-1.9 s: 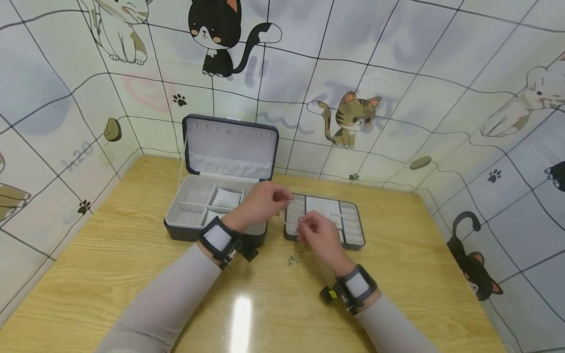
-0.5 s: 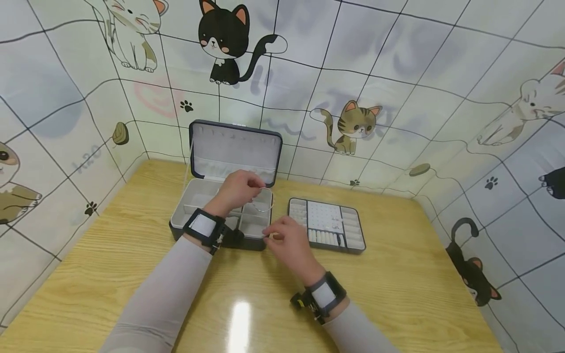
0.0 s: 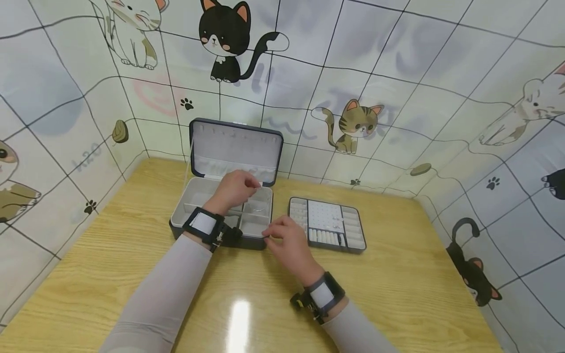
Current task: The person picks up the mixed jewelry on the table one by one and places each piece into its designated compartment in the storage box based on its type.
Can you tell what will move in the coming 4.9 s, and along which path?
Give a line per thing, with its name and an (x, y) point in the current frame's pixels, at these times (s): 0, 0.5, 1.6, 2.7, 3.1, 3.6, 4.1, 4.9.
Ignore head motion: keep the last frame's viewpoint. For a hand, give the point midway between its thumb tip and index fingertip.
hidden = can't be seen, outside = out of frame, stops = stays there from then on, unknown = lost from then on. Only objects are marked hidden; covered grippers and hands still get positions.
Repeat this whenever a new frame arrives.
left hand: (261, 188) (263, 196) (262, 198) (262, 198) (265, 194) (264, 190) (278, 198) (287, 213)
right hand: (267, 237) (267, 237) (267, 237) (267, 237) (269, 236) (290, 222) (316, 218) (309, 252)

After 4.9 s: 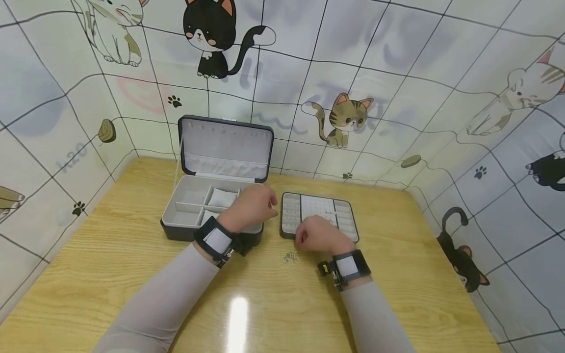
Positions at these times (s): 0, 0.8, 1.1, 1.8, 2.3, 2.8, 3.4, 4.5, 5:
left hand: (279, 209) (278, 209) (280, 211) (292, 216) (299, 236) (299, 237) (295, 234) stops
right hand: (302, 247) (302, 248) (304, 247) (304, 237) (308, 233) (307, 233) (306, 232) stops

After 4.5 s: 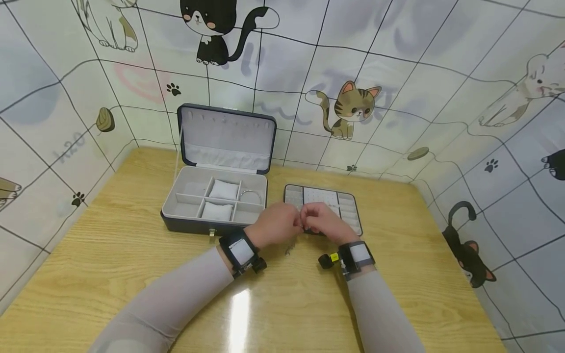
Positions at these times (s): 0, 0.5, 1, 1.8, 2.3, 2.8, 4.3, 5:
silver chain necklace: (291, 245) (292, 245) (291, 245) (289, 242) (289, 243) (288, 245) (278, 196) (250, 177)
left hand: (300, 230) (298, 228) (299, 223) (297, 214) (302, 223) (310, 223) (281, 170) (253, 148)
right hand: (308, 224) (306, 222) (310, 221) (315, 213) (317, 209) (312, 213) (300, 206) (265, 173)

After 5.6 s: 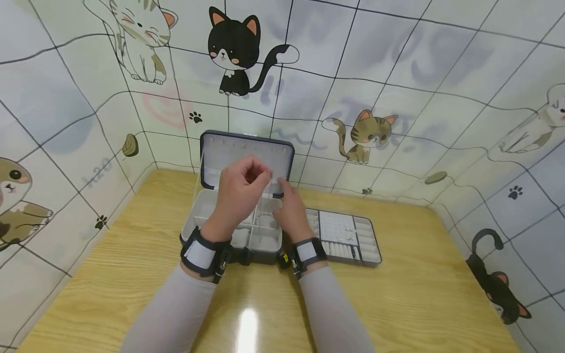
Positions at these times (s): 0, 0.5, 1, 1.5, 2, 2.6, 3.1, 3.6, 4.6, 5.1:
silver chain necklace: (268, 199) (270, 199) (274, 171) (272, 166) (274, 157) (273, 170) (275, 171) (277, 169) (277, 161) (274, 163)
left hand: (272, 172) (276, 173) (278, 142) (279, 128) (282, 119) (278, 140) (276, 147) (277, 147) (282, 155) (276, 168)

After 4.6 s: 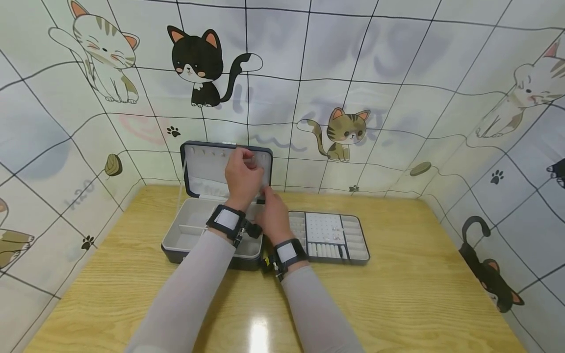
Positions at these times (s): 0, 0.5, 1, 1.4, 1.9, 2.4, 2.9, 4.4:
left hand: (258, 160) (252, 174) (255, 206) (264, 222) (274, 233) (272, 248) (267, 253) (297, 253)
right hand: (263, 204) (262, 201) (261, 197) (263, 197) (284, 217) (295, 240) (306, 247) (362, 237)

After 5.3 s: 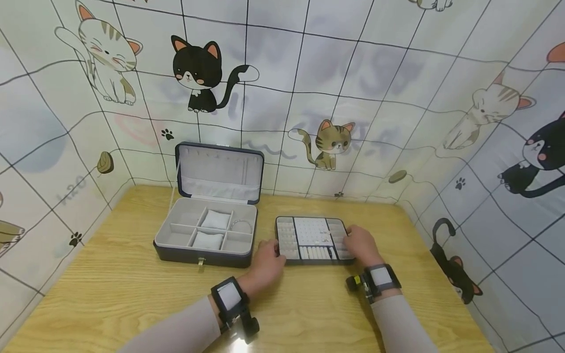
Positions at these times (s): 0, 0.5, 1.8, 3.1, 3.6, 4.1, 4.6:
gray jewelry insert tray: (314, 240) (316, 238) (299, 222) (287, 226) (281, 225) (275, 224) (274, 223)
left hand: (284, 250) (288, 246) (266, 227) (259, 223) (256, 223) (250, 219) (255, 225)
right hand: (352, 235) (352, 236) (339, 222) (329, 222) (324, 221) (317, 222) (316, 223)

